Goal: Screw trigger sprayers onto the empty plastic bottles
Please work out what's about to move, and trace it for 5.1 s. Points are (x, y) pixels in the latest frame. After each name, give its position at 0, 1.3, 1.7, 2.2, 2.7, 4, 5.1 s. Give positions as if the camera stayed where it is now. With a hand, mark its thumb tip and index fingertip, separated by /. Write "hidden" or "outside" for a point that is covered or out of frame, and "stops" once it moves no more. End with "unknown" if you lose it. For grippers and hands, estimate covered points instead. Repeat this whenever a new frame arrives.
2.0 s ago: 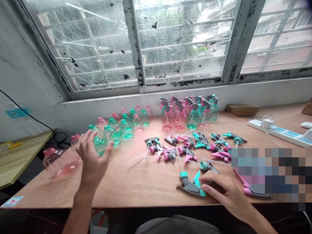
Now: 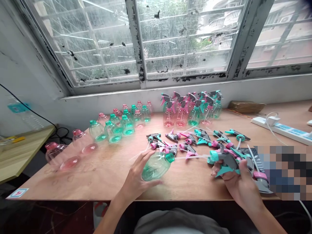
green translucent plastic bottle: (156, 166) (175, 177) (177, 180) (178, 181) (180, 184) (181, 186) (183, 184)
teal and grey trigger sprayer: (226, 162) (210, 181) (214, 188) (215, 187) stops
left hand: (163, 181)/(157, 152) (172, 184)/(168, 157) (178, 204)/(170, 162) (166, 181)/(166, 157) (176, 215)/(169, 160) (171, 193)/(168, 160) (175, 201)/(173, 167)
right hand: (242, 158)/(220, 159) (206, 181)/(196, 170) (205, 186)/(203, 179) (205, 183)/(200, 174) (204, 184)/(201, 177) stops

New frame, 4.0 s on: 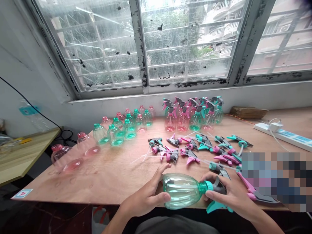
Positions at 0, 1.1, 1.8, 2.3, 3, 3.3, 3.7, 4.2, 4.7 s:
left hand: (172, 197)/(169, 165) (176, 206)/(174, 171) (176, 212)/(172, 170) (176, 213)/(172, 170) (173, 214)/(169, 163) (175, 213)/(171, 167) (176, 217)/(169, 165) (173, 199)/(170, 166) (176, 219)/(171, 166)

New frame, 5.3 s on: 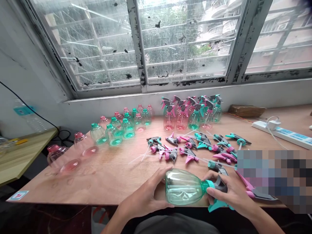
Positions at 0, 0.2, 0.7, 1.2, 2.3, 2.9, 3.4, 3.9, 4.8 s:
left hand: (173, 211)/(172, 168) (175, 215)/(164, 163) (173, 207)/(165, 162) (175, 220)/(170, 168) (176, 210)/(174, 169) (172, 205)/(168, 164) (174, 208)/(170, 167) (174, 210)/(168, 165) (172, 210)/(168, 164)
right hand: (205, 188)/(205, 187) (206, 188)/(205, 185) (206, 187)/(204, 182) (207, 186)/(205, 180) (207, 189)/(206, 182) (205, 188)/(204, 183) stops

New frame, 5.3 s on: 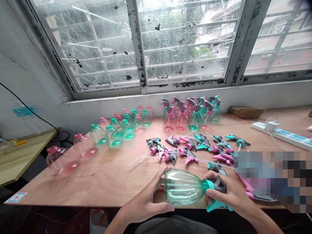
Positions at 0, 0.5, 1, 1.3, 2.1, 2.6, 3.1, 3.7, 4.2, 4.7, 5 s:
left hand: (172, 211)/(169, 168) (169, 202)/(167, 164) (172, 205)/(168, 165) (174, 214)/(168, 166) (172, 202)/(168, 166) (175, 216)/(172, 170) (176, 211)/(170, 165) (174, 209)/(170, 166) (174, 215)/(168, 165) unknown

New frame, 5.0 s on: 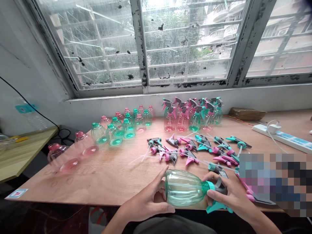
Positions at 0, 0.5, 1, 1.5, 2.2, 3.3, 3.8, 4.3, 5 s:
left hand: (175, 214)/(169, 164) (174, 217)/(168, 164) (175, 206)/(170, 164) (175, 208)/(169, 163) (174, 212)/(170, 166) (175, 215)/(169, 163) (172, 210)/(169, 166) (174, 218)/(171, 168) (174, 215)/(168, 164)

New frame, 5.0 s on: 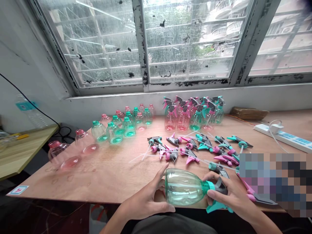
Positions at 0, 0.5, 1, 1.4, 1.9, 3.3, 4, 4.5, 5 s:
left hand: (174, 214)/(168, 162) (175, 212)/(172, 166) (174, 213)/(168, 164) (174, 209)/(169, 164) (174, 222)/(171, 171) (173, 203)/(170, 164) (173, 210)/(169, 164) (174, 213)/(170, 164) (173, 215)/(169, 166)

